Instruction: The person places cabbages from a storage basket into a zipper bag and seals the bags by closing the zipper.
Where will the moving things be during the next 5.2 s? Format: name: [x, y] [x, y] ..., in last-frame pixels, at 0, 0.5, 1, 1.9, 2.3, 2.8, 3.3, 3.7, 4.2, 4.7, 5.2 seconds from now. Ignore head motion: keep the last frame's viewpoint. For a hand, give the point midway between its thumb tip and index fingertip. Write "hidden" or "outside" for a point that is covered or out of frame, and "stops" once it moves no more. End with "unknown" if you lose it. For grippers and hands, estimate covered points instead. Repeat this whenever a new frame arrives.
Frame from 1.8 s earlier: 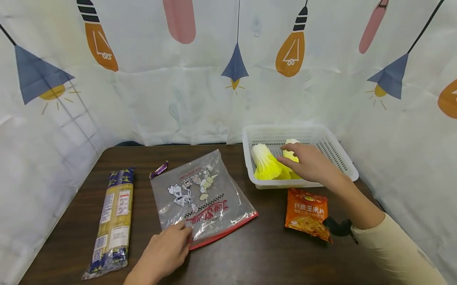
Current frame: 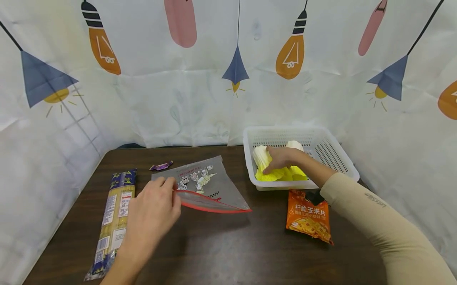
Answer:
clear zipper bag with red seal: [203, 185] [205, 185] [207, 182] [208, 181] [208, 182] [209, 181] [203, 173] [211, 171] [210, 170] [208, 169] [200, 164]
yellow and white napa cabbage: [268, 165] [268, 164] [269, 158] [277, 144] [272, 150] [260, 172] [251, 202] [246, 215] [244, 210] [242, 210] [239, 209]
left hand: [165, 193] [167, 188] [172, 181] [174, 182] [174, 182] [177, 182] [179, 179] [182, 178] [186, 182] [189, 183] [192, 185]
right hand: [258, 161] [261, 162] [264, 154] [272, 139] [269, 145] [257, 167] [246, 193] [241, 207] [237, 202] [236, 203] [231, 200]

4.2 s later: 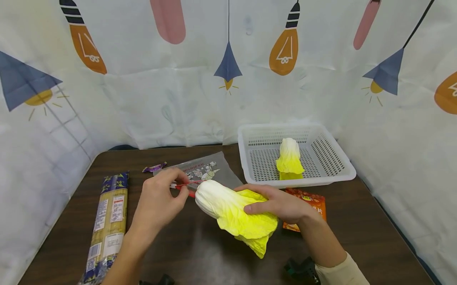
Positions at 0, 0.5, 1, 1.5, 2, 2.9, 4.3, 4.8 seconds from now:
clear zipper bag with red seal: [203, 172] [200, 171] [191, 167] [185, 168] [183, 167] [185, 170] [199, 166] [193, 166]
yellow and white napa cabbage: [238, 213] [236, 213] [233, 212] [230, 201] [230, 192] [229, 192] [221, 184] [220, 183]
left hand: [177, 186] [180, 187] [183, 189] [186, 189] [187, 189] [195, 192] [199, 206] [199, 206]
right hand: [230, 205] [229, 206] [224, 203] [226, 197] [229, 191] [226, 195] [224, 190] [220, 188]

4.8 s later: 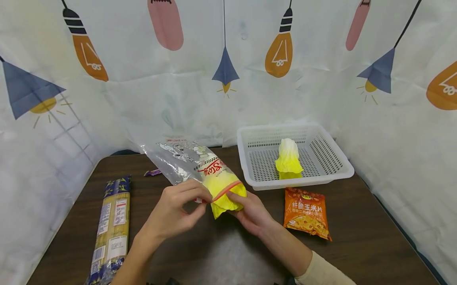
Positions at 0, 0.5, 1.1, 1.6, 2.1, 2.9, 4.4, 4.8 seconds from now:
clear zipper bag with red seal: [193, 166] [197, 169] [201, 173] [199, 175] [199, 175] [199, 175] [202, 178] [204, 177]
yellow and white napa cabbage: [221, 184] [220, 180] [222, 183] [217, 189] [213, 191] [213, 190] [218, 196] [215, 199]
left hand: [200, 205] [202, 210] [189, 195] [183, 187] [177, 182] [177, 180] [187, 184] [189, 184]
right hand: [221, 189] [220, 186] [223, 190] [215, 197] [212, 206] [220, 212] [230, 211] [234, 206]

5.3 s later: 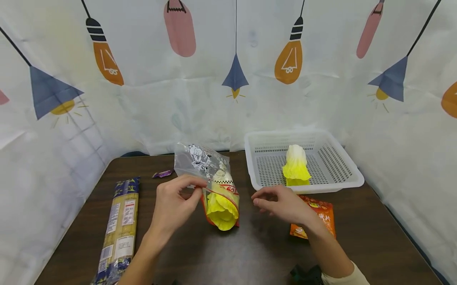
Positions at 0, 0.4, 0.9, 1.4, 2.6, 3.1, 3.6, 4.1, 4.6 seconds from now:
right hand: [246, 204] [259, 185] [266, 161] [273, 145] [285, 151] [284, 160] [283, 166] [285, 162] [284, 157]

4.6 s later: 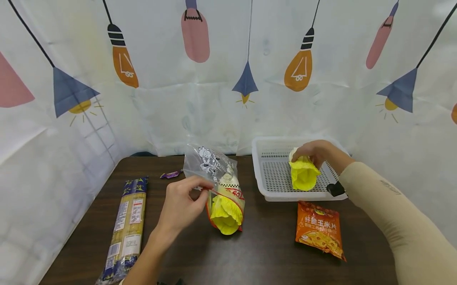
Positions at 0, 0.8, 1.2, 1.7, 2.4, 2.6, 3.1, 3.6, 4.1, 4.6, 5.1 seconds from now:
clear zipper bag with red seal: [216, 181] [216, 181] [216, 181] [216, 182] [212, 173] [214, 172] [216, 175] [214, 173] [215, 173] [215, 171] [212, 170]
yellow and white napa cabbage: [227, 206] [227, 206] [227, 206] [227, 206] [227, 206] [227, 206] [227, 206] [227, 206] [227, 206] [231, 179] [230, 173]
yellow and white napa cabbage: [303, 169] [299, 164] [293, 166] [279, 178] [267, 213] [263, 225] [252, 240] [244, 235] [239, 229] [237, 222] [237, 214]
right hand: [291, 162] [284, 154] [279, 152] [267, 160] [246, 191] [239, 204] [227, 218] [226, 210] [221, 210] [221, 210] [222, 203]

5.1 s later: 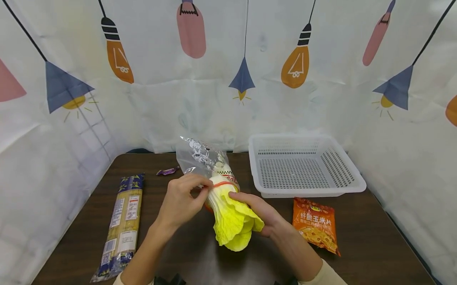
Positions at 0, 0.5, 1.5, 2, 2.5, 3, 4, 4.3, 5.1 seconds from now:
clear zipper bag with red seal: [208, 167] [208, 167] [203, 166] [202, 166] [197, 166] [195, 165] [189, 168] [188, 169] [194, 167]
yellow and white napa cabbage: [224, 171] [225, 169] [217, 161] hidden hidden hidden hidden hidden hidden
yellow and white napa cabbage: [231, 211] [227, 209] [225, 198] [226, 199] [225, 196] [223, 192] [220, 192] stops
left hand: [202, 189] [203, 190] [202, 188] [204, 190] [201, 189] [203, 190] [201, 186] [192, 183] [193, 184]

